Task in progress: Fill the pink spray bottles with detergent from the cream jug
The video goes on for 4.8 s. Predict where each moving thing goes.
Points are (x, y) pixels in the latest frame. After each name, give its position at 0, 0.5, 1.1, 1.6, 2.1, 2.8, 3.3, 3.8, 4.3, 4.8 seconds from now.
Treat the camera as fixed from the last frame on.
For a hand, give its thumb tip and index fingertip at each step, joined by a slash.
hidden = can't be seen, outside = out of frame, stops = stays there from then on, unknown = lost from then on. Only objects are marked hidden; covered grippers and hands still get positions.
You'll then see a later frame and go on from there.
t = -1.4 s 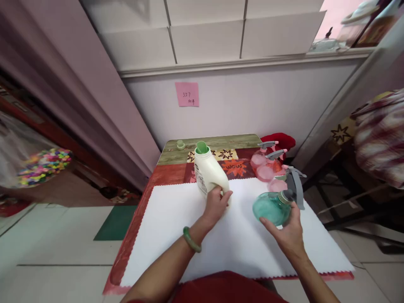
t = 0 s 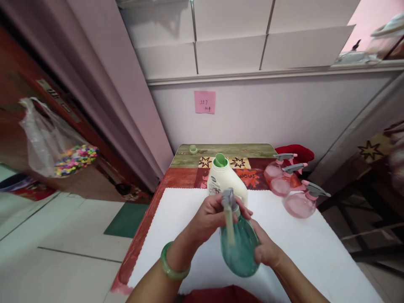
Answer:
teal spray bottle: (240, 246) (239, 227) (243, 232) (242, 228) (260, 186) (245, 165) (241, 162) (243, 158) (231, 164) (226, 165)
grey and pale green spray head: (229, 201) (237, 186) (240, 188) (169, 151) (180, 191) (195, 166) (196, 164) (200, 168) (194, 174) (193, 175)
left hand: (242, 219)/(243, 213) (233, 199)/(240, 196) (243, 204)/(246, 193) (168, 154)/(176, 150) (180, 195)/(184, 190) (195, 168)/(201, 167) (199, 167)/(202, 167) (205, 174)/(206, 172) (199, 179)/(202, 177) (198, 180)/(202, 177)
right hand: (257, 263)/(224, 217) (239, 245)/(236, 203) (240, 250)/(239, 205) (237, 245)/(239, 207) (253, 198)/(263, 175) (243, 176)/(249, 153) (241, 173)/(244, 151) (249, 168)/(244, 151) (235, 153)/(233, 156) (231, 155)/(230, 158)

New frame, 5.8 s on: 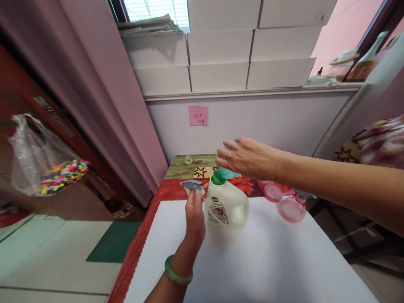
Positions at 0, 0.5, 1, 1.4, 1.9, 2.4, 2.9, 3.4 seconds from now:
teal spray bottle: (226, 173) (230, 173) (250, 168) (253, 235) (246, 231) (240, 243) (243, 236) (241, 244)
grey and pale green spray head: (193, 184) (192, 186) (183, 186) (170, 183) (196, 188) (208, 197) (206, 195) (206, 199)
left hand: (200, 189)/(206, 184) (199, 188)/(206, 186) (186, 187)/(194, 186) (173, 182)/(183, 181) (202, 191)/(211, 190) (215, 202)/(220, 201) (216, 204)/(222, 202) (210, 209)/(224, 207)
right hand: (231, 163)/(228, 165) (237, 166)/(231, 164) (253, 182)/(249, 158) (254, 251)/(253, 218) (243, 247)/(247, 216) (253, 275)/(241, 220) (237, 255)/(262, 229) (253, 223)/(223, 243)

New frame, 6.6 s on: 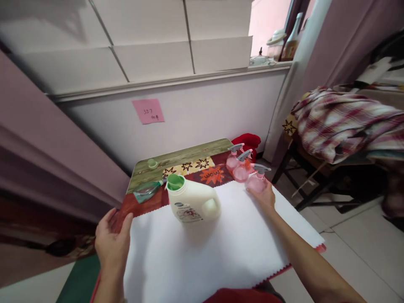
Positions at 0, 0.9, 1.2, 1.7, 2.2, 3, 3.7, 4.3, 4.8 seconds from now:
pink spray bottle: (256, 183) (217, 296) (201, 262) (201, 252) (211, 230) (225, 203) (205, 181) (202, 177) (195, 172)
grey and pink spray head: (262, 169) (186, 219) (173, 210) (171, 202) (175, 190) outside (30, 257) (100, 239) (78, 250)
right hand: (248, 189)/(264, 180) (238, 242)/(195, 274) (209, 279)/(203, 224) (220, 217)/(190, 248) (203, 251)/(227, 210) (221, 218)/(234, 190) (202, 196)/(208, 165) (202, 190)/(198, 158) (195, 186)/(184, 154)

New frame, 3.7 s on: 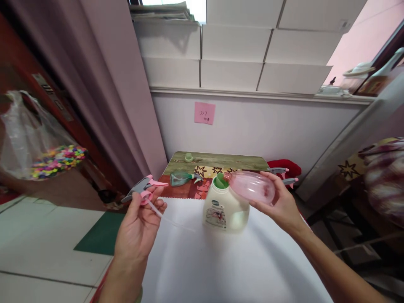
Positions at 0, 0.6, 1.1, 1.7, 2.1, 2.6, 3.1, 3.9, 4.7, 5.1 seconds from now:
pink spray bottle: (252, 187) (250, 182) (248, 175) (236, 166) (232, 164) (233, 163) (239, 165) (250, 169) (268, 221) (260, 224)
grey and pink spray head: (143, 188) (171, 198) (161, 198) (153, 195) (151, 195) (152, 195) (155, 195) (158, 192) (172, 180) (187, 181)
left hand: (137, 193)/(152, 185) (175, 209)/(172, 203) (168, 206)/(165, 198) (160, 202)/(163, 198) (157, 202)/(157, 202) (160, 203)/(157, 200) (162, 203)/(161, 200) (163, 201)/(163, 197) (178, 187)/(177, 184) (195, 190)/(193, 186)
right hand: (250, 200)/(260, 174) (254, 194)/(256, 164) (252, 187)/(248, 155) (242, 177)/(230, 149) (239, 174)/(222, 147) (238, 173)/(221, 144) (243, 174)/(231, 144) (253, 179)/(248, 150) (278, 233)/(278, 204) (267, 238)/(268, 208)

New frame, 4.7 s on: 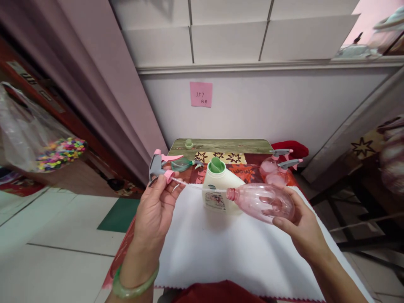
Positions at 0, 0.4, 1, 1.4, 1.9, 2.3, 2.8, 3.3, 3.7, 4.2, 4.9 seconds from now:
pink spray bottle: (263, 203) (254, 206) (248, 220) (249, 221) (245, 222) (245, 221) (246, 218) (242, 226) (240, 233) (235, 263) (211, 286)
grey and pink spray head: (158, 166) (174, 166) (194, 173) (202, 175) (203, 174) (206, 174) (206, 175) (205, 182) (197, 188) (192, 213) (171, 226)
left hand: (165, 173)/(166, 171) (182, 176)/(181, 172) (200, 181)/(204, 180) (208, 187)/(213, 184) (203, 187)/(212, 180) (211, 188)/(216, 181) (216, 190)/(218, 182) (208, 195)/(220, 189) (205, 196)/(215, 194) (197, 225)/(211, 218) (171, 240)/(188, 241)
right hand: (271, 215)/(275, 186) (259, 220)/(263, 191) (241, 240)/(270, 208) (238, 241)/(275, 214) (240, 242)/(256, 204) (244, 242)/(257, 205) (232, 236)/(262, 204) (229, 244)/(256, 209) (224, 245)/(259, 217) (229, 272)/(246, 237) outside/(226, 246)

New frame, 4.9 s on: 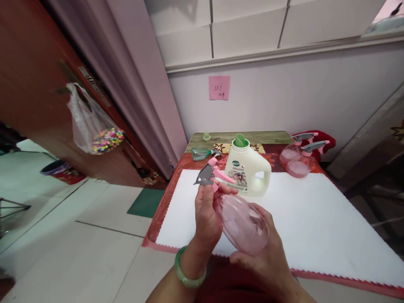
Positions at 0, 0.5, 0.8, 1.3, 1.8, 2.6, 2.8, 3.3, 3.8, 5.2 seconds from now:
pink spray bottle: (243, 225) (253, 225) (256, 227) (257, 227) (257, 227) (242, 229) (242, 224) (241, 228) (197, 193) (209, 156)
grey and pink spray head: (207, 175) (214, 174) (214, 175) (213, 176) (217, 177) (213, 175) (210, 174) (212, 174) (184, 160) (225, 156)
pink spray bottle: (298, 167) (298, 167) (298, 167) (298, 167) (298, 167) (298, 167) (298, 167) (298, 167) (298, 167) (306, 164)
left hand: (209, 184)/(222, 189) (212, 184)/(223, 181) (215, 184)/(227, 182) (216, 184)/(232, 185) (219, 186)/(237, 186) (211, 184)/(229, 187) (211, 185)/(223, 186) (210, 184)/(222, 185) (204, 195)/(191, 182) unknown
right hand: (231, 255)/(253, 204) (239, 243)/(271, 212) (243, 241)/(278, 213) (249, 233)/(275, 218) (247, 235)/(270, 207) (255, 226)/(232, 217) (260, 211)/(230, 217) (258, 214)/(228, 221) (238, 213)/(232, 215) (296, 168)/(317, 156)

